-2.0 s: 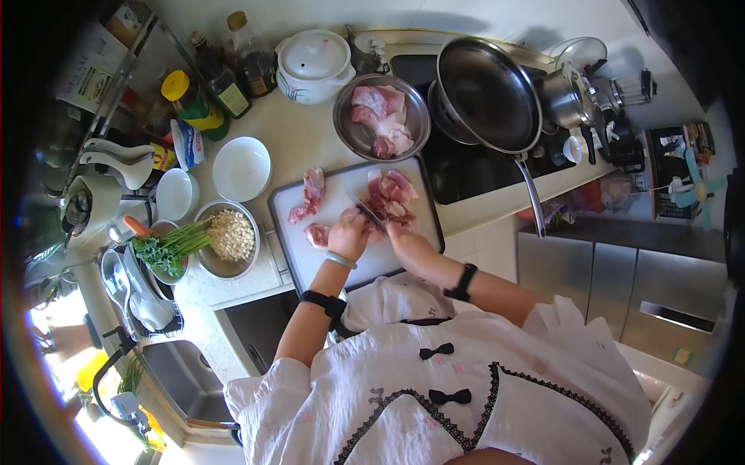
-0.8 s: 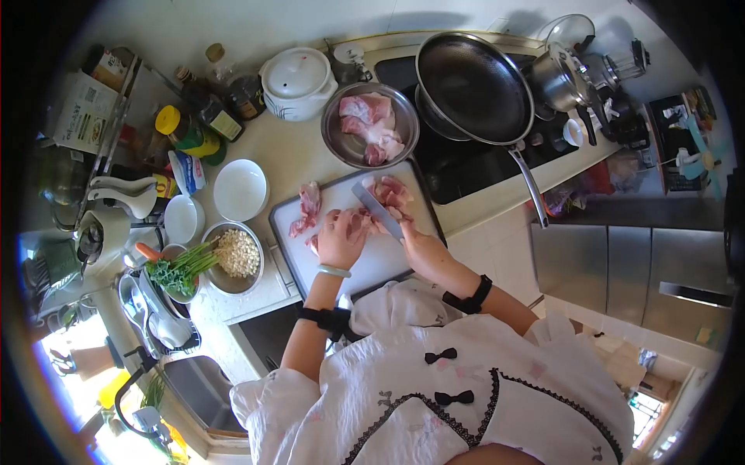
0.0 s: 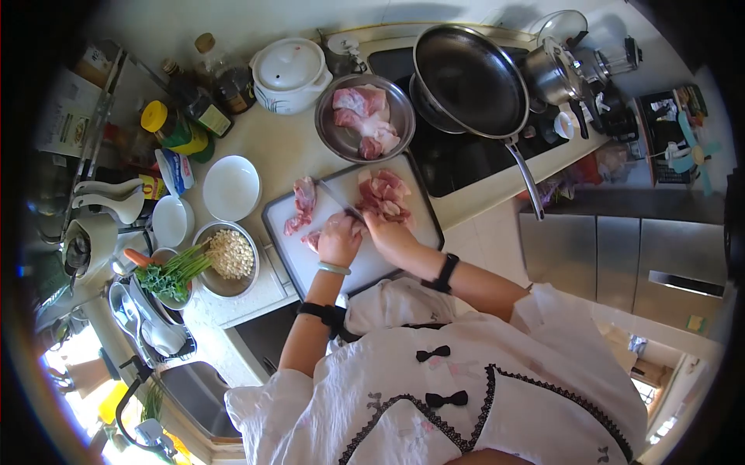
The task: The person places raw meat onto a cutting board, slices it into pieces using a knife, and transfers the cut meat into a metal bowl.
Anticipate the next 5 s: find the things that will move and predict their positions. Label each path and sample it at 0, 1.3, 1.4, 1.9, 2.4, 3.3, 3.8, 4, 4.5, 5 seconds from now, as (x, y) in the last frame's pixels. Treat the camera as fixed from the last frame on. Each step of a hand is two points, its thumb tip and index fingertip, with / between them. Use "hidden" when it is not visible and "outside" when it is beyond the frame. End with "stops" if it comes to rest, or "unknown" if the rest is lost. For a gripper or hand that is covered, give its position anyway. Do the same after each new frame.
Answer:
steel cleaver knife: (342, 202) (376, 212) (375, 211) (362, 221) (337, 201) (360, 225) (329, 205) (358, 227) (350, 222) (353, 215)
small raw meat chunk: (311, 239) (337, 238) (351, 229) (355, 228) (355, 231) (350, 238) (348, 237) (350, 239) (351, 237) (348, 243)
left hand: (357, 231)/(353, 221) (352, 247)/(348, 227) (358, 240)/(347, 221) (361, 236)/(355, 221) (358, 237)/(355, 224) (357, 245)/(348, 229) (355, 242)/(348, 230) (355, 242)/(349, 231) (352, 237)/(349, 231) (350, 243)/(345, 232)
right hand: (375, 231)/(369, 216) (403, 240)/(399, 228) (403, 239)/(398, 226) (397, 249)/(389, 231) (364, 230)/(363, 222) (396, 251)/(390, 236) (360, 236)/(357, 226) (386, 255)/(383, 243) (381, 251)/(377, 237) (385, 233)/(382, 222)

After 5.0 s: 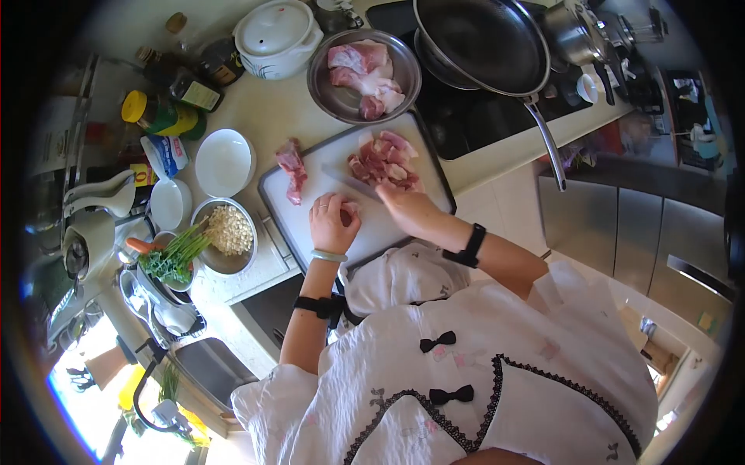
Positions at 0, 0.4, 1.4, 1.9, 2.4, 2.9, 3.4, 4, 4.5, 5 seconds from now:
steel cleaver knife: (353, 183) (348, 206) (364, 190) (362, 202) (335, 187) (340, 203) (354, 196) (325, 198) (358, 212) (365, 188)
long raw meat strip: (292, 170) (292, 170) (292, 170) (292, 170) (292, 170) (292, 170) (292, 170) (292, 170) (289, 155) (315, 214)
left hand: (351, 212)/(345, 200) (353, 222)/(344, 212) (347, 232)/(341, 214) (355, 223)/(349, 209) (350, 220)/(350, 209) (346, 224)/(344, 216) (343, 228)/(344, 220) (334, 225)/(338, 215) (294, 162)/(282, 157) (317, 241)/(308, 232)
right hand: (389, 201)/(385, 189) (392, 228)/(381, 215) (400, 210)/(395, 197) (407, 229)/(398, 214) (368, 207)/(364, 194) (383, 231)/(375, 217) (395, 221)/(392, 209) (365, 218)/(359, 209) (397, 240)/(388, 225) (396, 211)/(393, 198)

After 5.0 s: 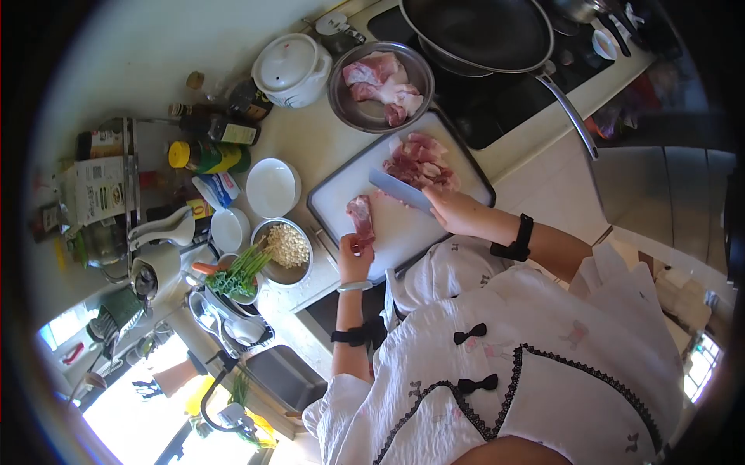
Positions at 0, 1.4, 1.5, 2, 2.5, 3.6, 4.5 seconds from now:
steel cleaver knife: (400, 191) (380, 211) (347, 200) (364, 208) (342, 209) (347, 199) (350, 201)
long raw meat strip: (361, 221) (376, 214) (379, 218) (371, 222) (373, 231) (374, 219) (377, 225)
left hand: (368, 245)/(358, 238) (382, 224)/(374, 213) (385, 225)/(380, 215) (378, 235)/(370, 224) (380, 234)/(374, 225) (385, 223)/(376, 214) (381, 230)/(375, 222)
right hand: (433, 207)/(428, 196) (407, 226)/(403, 215) (384, 220)/(379, 208) (414, 226)/(404, 214) (381, 224)/(370, 214) (387, 214)/(377, 202) (391, 216)/(380, 204)

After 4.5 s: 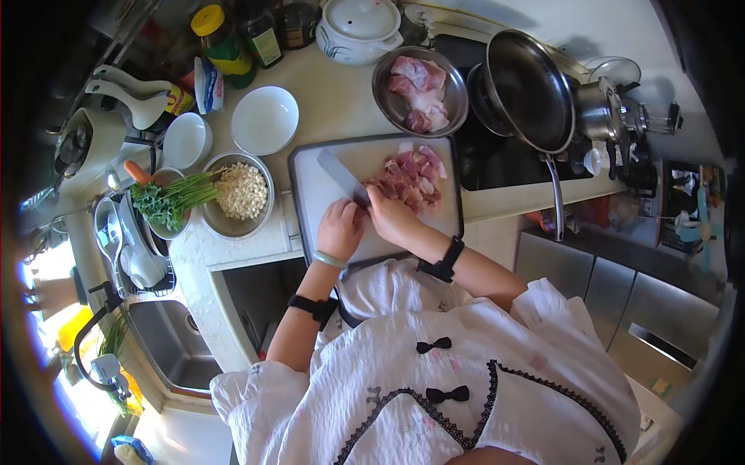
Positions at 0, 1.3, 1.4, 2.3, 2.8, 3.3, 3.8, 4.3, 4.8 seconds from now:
steel cleaver knife: (342, 177) (356, 182) (357, 194) (353, 209) (345, 201) (333, 192) (487, 162) (497, 192) (494, 189)
long raw meat strip: (359, 213) (349, 210) (349, 214) (345, 222) (341, 217) (337, 220) (387, 194) hidden hidden
left hand: (357, 220)/(356, 209) (346, 221)/(342, 209) (349, 217)/(347, 207) (346, 222)/(344, 212) (346, 218)/(343, 215) (341, 222)/(342, 214) (394, 193)/(395, 178) (423, 130)/(410, 116) (408, 116)/(412, 103)
right hand: (375, 210)/(371, 194) (391, 218)/(388, 196) (391, 226)/(388, 206) (392, 238)/(385, 222) (378, 229)/(376, 218) (369, 218)/(366, 205) (487, 202)/(497, 186) (502, 228)/(507, 214) (500, 224)/(504, 212)

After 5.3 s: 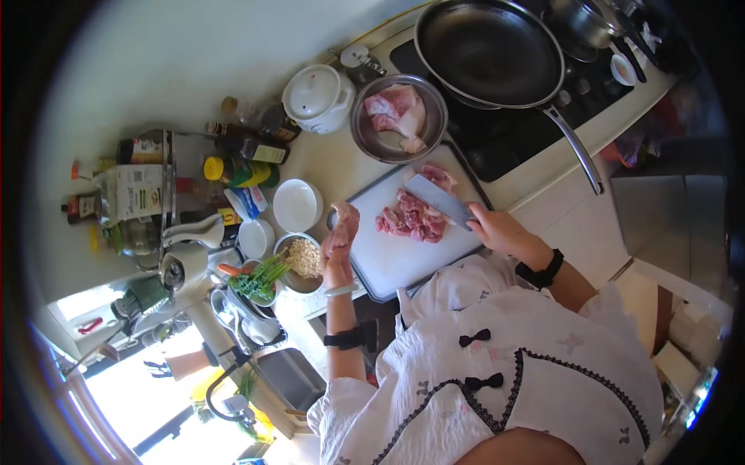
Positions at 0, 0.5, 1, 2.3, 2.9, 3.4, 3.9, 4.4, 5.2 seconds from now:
steel cleaver knife: (439, 200) (457, 195) (499, 192) (401, 239) (377, 235) (388, 239) (477, 191) (523, 202) (471, 193)
small pale fatty meat scrap: (412, 144) (412, 144) (412, 138) (392, 251) (392, 252) (400, 250) hidden hidden hidden
large pink raw meat slab: (389, 105) (389, 105) (389, 105) (389, 105) (389, 105) (389, 105) (389, 105) (401, 107) (334, 228)
left hand: (342, 246)/(335, 228) (364, 198)/(351, 180) (422, 141)/(416, 135) (398, 258)/(384, 247) (398, 256)/(395, 250) (408, 260)/(407, 252) (405, 159)/(397, 138) (399, 104)/(396, 86) (322, 232)/(313, 214)
right hand: (471, 224)/(470, 208) (484, 222)/(483, 204) (516, 224)/(522, 204) (444, 255)/(431, 243) (416, 251)/(409, 241) (425, 252)/(415, 240) (501, 227)/(501, 206) (537, 237)/(541, 221) (498, 220)/(496, 200)

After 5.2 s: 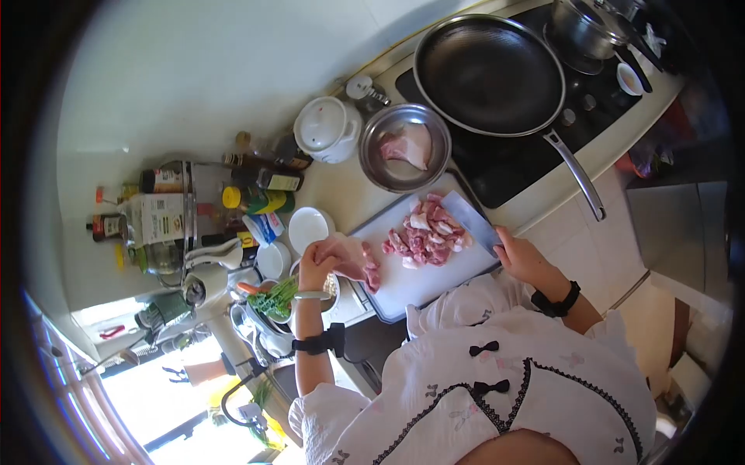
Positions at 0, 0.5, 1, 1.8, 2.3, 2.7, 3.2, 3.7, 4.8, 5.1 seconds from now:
steel cleaver knife: (471, 222) (456, 227) (477, 222) (503, 218) (470, 216) (468, 221) (478, 201) (452, 223) (445, 199) (414, 140)
pile of sliced raw meat: (428, 232) (428, 232) (428, 232) (428, 232) (428, 232) (428, 232) (428, 232) (427, 232) (426, 196) (414, 151)
large pink raw meat slab: (343, 255) (381, 272) stops
raw meat piece with white fat: (409, 145) (409, 145) (409, 146) (350, 180) (348, 277) (365, 261) (360, 258) (378, 270) (359, 276) hidden
left hand: (332, 259)/(323, 241) (377, 280)/(363, 264) (413, 173)/(399, 147) (359, 184)/(348, 167) (355, 281)/(337, 267) (377, 274)/(355, 249) (364, 266)/(355, 254) (385, 283)/(375, 265) (415, 214)/(409, 183) (407, 166)/(394, 139)
right hand: (497, 249)/(496, 228) (482, 253)/(481, 234) (498, 251)/(500, 229) (522, 251)/(527, 230) (493, 243)/(493, 221) (491, 249)/(491, 227) (489, 224)/(495, 206) (458, 242)/(455, 228) (452, 224)/(446, 212) (433, 161)/(434, 150)

